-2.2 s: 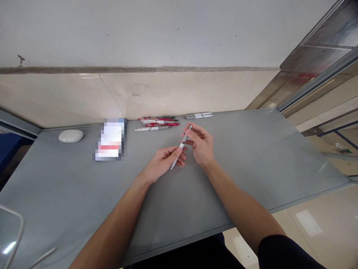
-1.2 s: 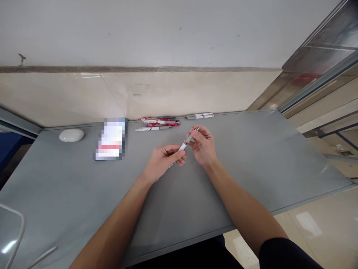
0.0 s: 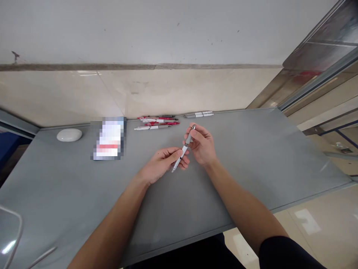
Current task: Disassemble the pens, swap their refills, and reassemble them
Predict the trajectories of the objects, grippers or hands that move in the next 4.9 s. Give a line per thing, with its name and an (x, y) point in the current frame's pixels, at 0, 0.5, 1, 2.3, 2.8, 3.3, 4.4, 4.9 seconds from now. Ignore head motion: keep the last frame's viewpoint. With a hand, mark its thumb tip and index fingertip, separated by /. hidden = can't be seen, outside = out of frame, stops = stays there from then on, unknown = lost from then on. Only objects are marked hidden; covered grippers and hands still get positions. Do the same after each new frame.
white pen barrel: (179, 159) (177, 158) (174, 161) (169, 153) (169, 152) (170, 153) (175, 160) (175, 159)
gray pen grip section: (190, 136) (190, 132) (195, 124) hidden hidden (184, 123) stops
black pen refill: hidden (184, 143) (184, 141) (164, 133) (164, 133) (166, 132) (184, 140) (193, 135)
left hand: (183, 151)/(189, 155) (183, 151)/(189, 151) (180, 152)/(184, 146) (169, 144)/(171, 138) (169, 144)/(171, 138) (171, 144)/(172, 138) (181, 153)/(177, 153) (183, 156)/(180, 152)
right hand: (191, 131)/(191, 126) (193, 128)/(192, 122) (200, 120)/(201, 115) (182, 124)/(177, 126) (183, 124)/(178, 124) (181, 126)/(178, 121) (185, 139)/(186, 134) (203, 126)/(204, 123)

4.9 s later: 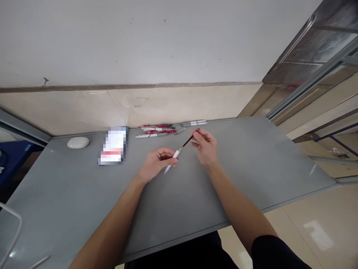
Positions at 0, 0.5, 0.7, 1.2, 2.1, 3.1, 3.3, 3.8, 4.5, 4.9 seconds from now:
white pen barrel: (172, 162) (161, 149) stops
black pen refill: (187, 141) (186, 147) (185, 148) (184, 150) (183, 148) (182, 150) stops
left hand: (178, 160)/(176, 156) (162, 144)/(164, 142) (160, 143)/(163, 141) (162, 145)/(163, 140) (162, 145)/(163, 140) (164, 147)/(160, 143) (164, 147)/(159, 143) (163, 146)/(159, 142) (162, 146)/(164, 140) (162, 147)/(165, 141)
right hand: (195, 133)/(196, 131) (190, 138)/(188, 135) (188, 140)/(185, 137) (188, 141)/(185, 137) (186, 140)/(183, 137) (185, 141)/(186, 139) (185, 141)/(186, 139) (184, 142)/(186, 141) (186, 142)/(182, 139) (185, 142)/(180, 140)

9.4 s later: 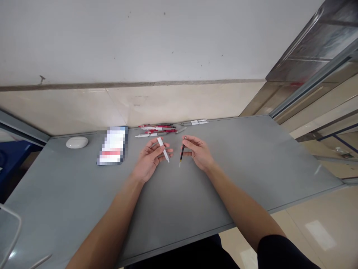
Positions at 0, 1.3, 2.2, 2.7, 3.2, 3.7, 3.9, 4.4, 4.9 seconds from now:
gray pen grip section: (181, 131) (181, 131) (181, 131) (181, 131) (179, 130) (183, 129) (185, 129) (179, 143) (183, 144)
black pen refill: (182, 151) (180, 137) (178, 140) (157, 130) (156, 130) (156, 130) (156, 133) (159, 135) (161, 137)
left hand: (165, 146)/(164, 139) (175, 148)/(177, 145) (173, 148)/(177, 144) (161, 142)/(163, 139) (159, 141)/(161, 139) (160, 141)/(161, 139) (160, 143)/(161, 141) (162, 148)/(165, 144) (164, 148)/(167, 145)
right hand: (185, 141)/(183, 139) (188, 130)/(188, 130) (182, 135)/(183, 135) (185, 134)/(181, 131) (183, 129)/(178, 131) unknown

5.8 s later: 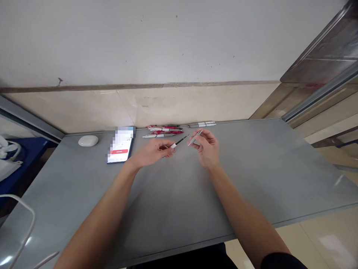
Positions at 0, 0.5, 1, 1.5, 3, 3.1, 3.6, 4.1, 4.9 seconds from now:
white pen barrel: (170, 148) (170, 148) (171, 149) (172, 151) (175, 163) (175, 163) (176, 159) (179, 153) (182, 152)
gray pen grip section: (194, 138) (200, 132) (200, 133) (196, 135) (190, 146) (190, 146) (192, 146) (190, 141) (192, 143)
left hand: (177, 151)/(175, 155) (175, 151)/(172, 153) (177, 151)/(176, 157) (179, 153)/(179, 157) (185, 157)/(183, 168) (185, 157)/(183, 168) (185, 155)/(183, 164) (184, 151)/(183, 158) (187, 152)/(184, 159)
right hand: (196, 136)/(198, 133) (201, 132)/(204, 130) (202, 132)/(204, 130) (198, 134)/(200, 132) (192, 141)/(193, 140) (193, 141)/(192, 139) (195, 140)/(195, 140) (192, 137)/(193, 137) (195, 136)/(198, 139)

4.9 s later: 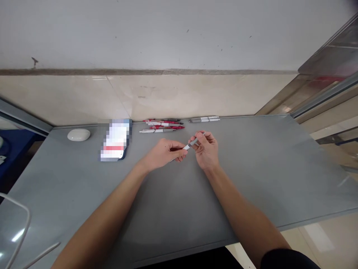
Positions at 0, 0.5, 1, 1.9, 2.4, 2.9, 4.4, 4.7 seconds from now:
white pen barrel: (182, 151) (178, 160) (182, 151) (178, 159) (176, 155) (178, 159) stops

